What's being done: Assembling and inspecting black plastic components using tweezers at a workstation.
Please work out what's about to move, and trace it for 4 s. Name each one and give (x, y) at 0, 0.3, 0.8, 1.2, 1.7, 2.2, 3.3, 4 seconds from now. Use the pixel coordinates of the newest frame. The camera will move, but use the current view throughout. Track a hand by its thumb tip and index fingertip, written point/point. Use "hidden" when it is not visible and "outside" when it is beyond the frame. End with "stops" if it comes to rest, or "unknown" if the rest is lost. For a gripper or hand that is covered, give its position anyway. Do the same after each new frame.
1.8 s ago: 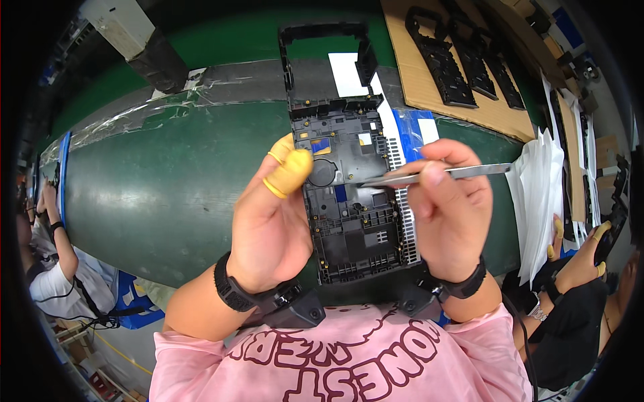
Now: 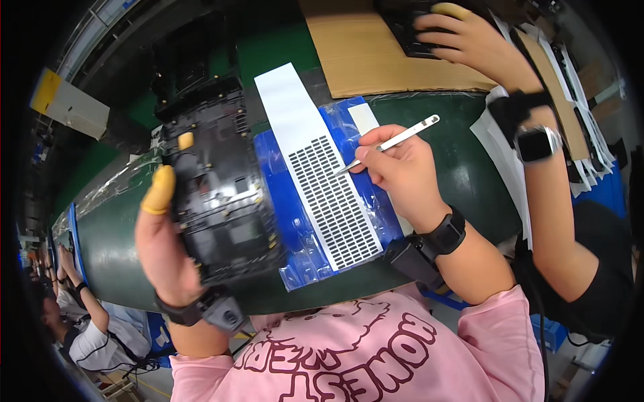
metal tweezers: (390, 143) (380, 147) (347, 175) (326, 195) (325, 200) (325, 200) (343, 166) (370, 148)
black plastic housing: (213, 161) (231, 174) (232, 178) (222, 184) (218, 187) (214, 190) (218, 188) (203, 185)
left hand: (164, 173)/(189, 140) (202, 180)/(222, 161) (219, 182)/(231, 152) (219, 189)/(230, 160) unknown
right hand: (358, 153)/(360, 144) (353, 157)/(352, 146) (321, 193)/(321, 154) (303, 211)/(299, 177) (303, 216)/(298, 185) (304, 215)/(300, 186) (332, 164)/(331, 144) (345, 158)/(346, 147)

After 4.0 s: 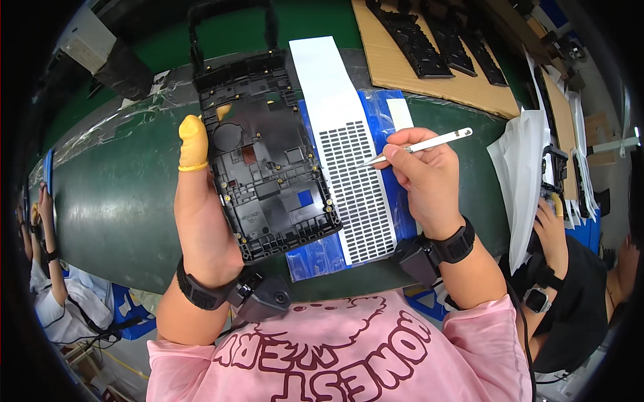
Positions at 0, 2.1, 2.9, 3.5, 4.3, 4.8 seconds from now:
metal tweezers: (419, 147) (386, 168) (475, 153) (467, 161) (426, 147) (411, 145)
black plastic housing: (257, 136) (281, 156) (337, 54) outside stops
black plastic housing: (413, 42) (413, 42) (413, 42) (417, 43) (235, 118) (228, 122)
left hand: (191, 126)/(254, 106) (256, 149)/(279, 122) (309, 53)/(319, 43) (407, 39)/(380, 31) (149, 95)/(191, 64) (179, 122)/(202, 95)
right hand: (390, 149)/(392, 138) (354, 174)/(360, 147) (465, 145)/(464, 135) (447, 154)/(448, 142) (393, 152)/(394, 140) (383, 149)/(385, 136)

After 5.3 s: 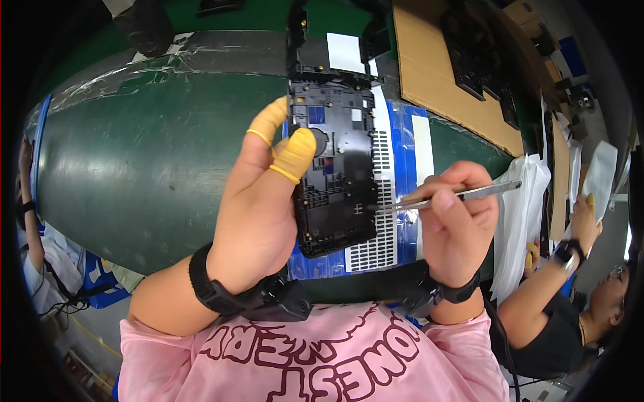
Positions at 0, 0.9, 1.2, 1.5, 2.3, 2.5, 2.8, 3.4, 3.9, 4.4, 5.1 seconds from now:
metal tweezers: (451, 198) (429, 209) (429, 207) (426, 205) (467, 179) (441, 164) (442, 162) (437, 190) (431, 197) (432, 195) (432, 191)
black plastic housing: (337, 141) (360, 161) (360, 161) (360, 161) (332, 125) (298, 103) (289, 117) (351, 158) (369, 173) stops
left hand: (305, 131)/(312, 99) (322, 144)/(331, 110) unknown
right hand: (441, 195)/(444, 171) (410, 208)/(414, 184) (409, 206)/(412, 183) (404, 208)/(407, 183) (457, 172)/(461, 155) (416, 160)/(418, 148) (418, 159)/(421, 149) (426, 192)/(426, 165) (414, 199)/(417, 173) unknown

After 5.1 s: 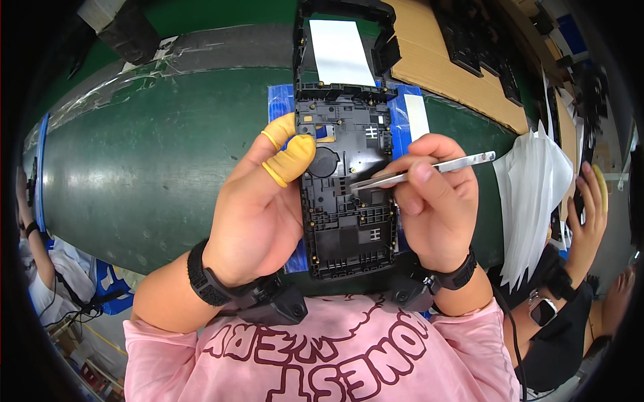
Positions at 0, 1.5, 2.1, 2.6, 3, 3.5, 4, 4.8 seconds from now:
metal tweezers: (425, 172) (468, 146) (434, 139) (448, 148) (426, 185) (423, 185) (423, 182) (422, 179)
black plastic housing: (345, 156) hidden outside outside outside outside hidden hidden
black plastic housing: hidden (347, 1) (284, 99) (311, 114) (337, 133) stops
left hand: (307, 139)/(325, 114) outside (238, 79)/(273, 74) (272, 102)/(293, 86) (299, 117)/(323, 95) (306, 121)/(329, 96) (331, 161)/(325, 98) (332, 160)/(325, 98)
right hand: (419, 168)/(415, 142) (442, 141)/(444, 129) (402, 142)/(402, 132) (428, 146)/(426, 130) (390, 193)/(395, 164) (392, 193)/(392, 164) (393, 189)/(393, 161) (396, 180)/(394, 160)

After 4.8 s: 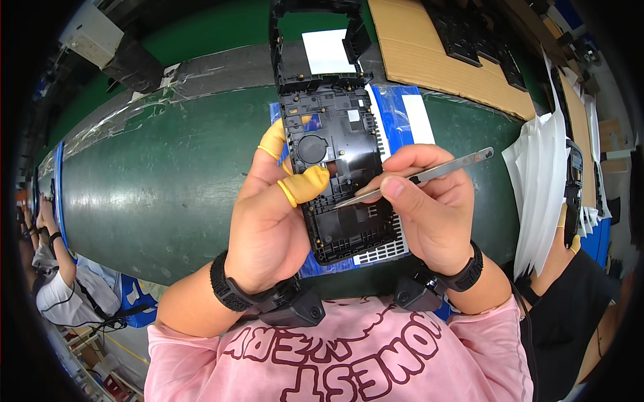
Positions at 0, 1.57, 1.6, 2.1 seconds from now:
metal tweezers: (417, 179) (425, 139) (425, 138) (441, 144)
black plastic housing: (333, 147) (252, 108) (252, 110) (297, 132)
left hand: (325, 169)/(316, 111) (189, 111)/(217, 84) (184, 109)/(219, 87) (235, 114)/(276, 97)
right hand: (391, 182)/(388, 162) (394, 144)/(392, 131) (394, 143)/(392, 130) (429, 142)/(427, 123)

